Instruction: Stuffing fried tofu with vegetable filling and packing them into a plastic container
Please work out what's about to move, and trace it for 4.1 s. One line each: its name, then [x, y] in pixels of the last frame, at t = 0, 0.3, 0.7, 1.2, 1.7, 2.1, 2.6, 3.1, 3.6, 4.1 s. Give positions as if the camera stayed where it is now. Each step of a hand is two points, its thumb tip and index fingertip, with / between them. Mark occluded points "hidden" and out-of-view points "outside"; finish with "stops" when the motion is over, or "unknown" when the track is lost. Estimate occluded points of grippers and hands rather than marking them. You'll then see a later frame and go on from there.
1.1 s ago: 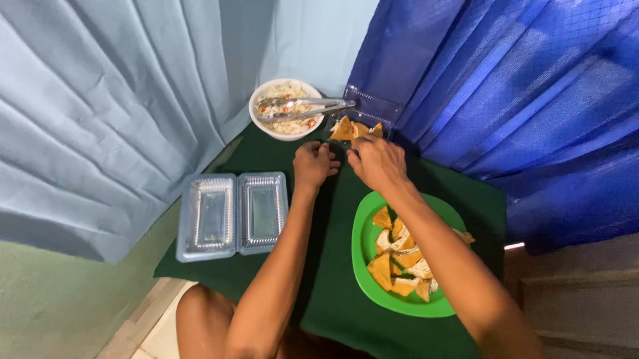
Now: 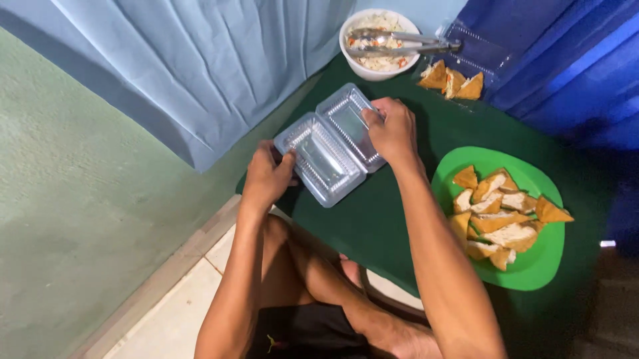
stack of clear plastic clamshell containers: [333, 146] [329, 123] [333, 116] [339, 122] [343, 125] [346, 130] [348, 129] stops
left hand: [291, 153]/[283, 149] [280, 143]/[270, 135] [286, 150]/[272, 143] [298, 152]/[295, 132] [295, 138]/[290, 112] [302, 143]/[296, 131] [299, 139]/[300, 143] [289, 140]/[294, 142] [281, 139]/[286, 139] [265, 128]/[271, 128]
right hand: [366, 115]/[372, 110] [391, 86]/[386, 76] [377, 111]/[378, 99] [381, 113]/[387, 95] [383, 116]/[390, 98] [392, 116]/[397, 100] [396, 116]/[401, 100] [393, 116]/[400, 100] [397, 117]/[403, 99] [402, 115]/[405, 100]

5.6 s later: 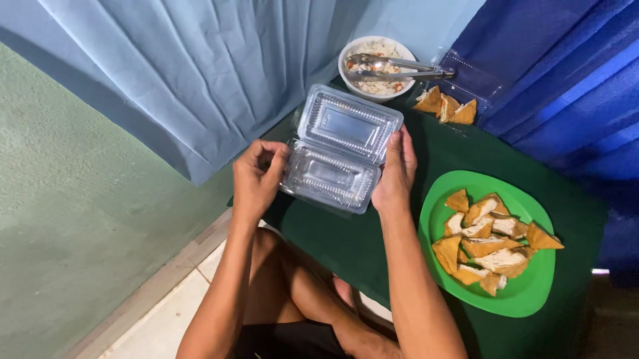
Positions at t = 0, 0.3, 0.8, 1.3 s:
stack of clear plastic clamshell containers: [342, 149] [345, 150] [324, 150] [318, 149]
left hand: [285, 152]/[286, 153] [294, 157]/[293, 160] [281, 146]/[291, 139] [272, 140]/[279, 150]
right hand: [391, 134]/[394, 121] [395, 135]/[397, 119] [382, 134]/[371, 124] [353, 149]/[356, 130]

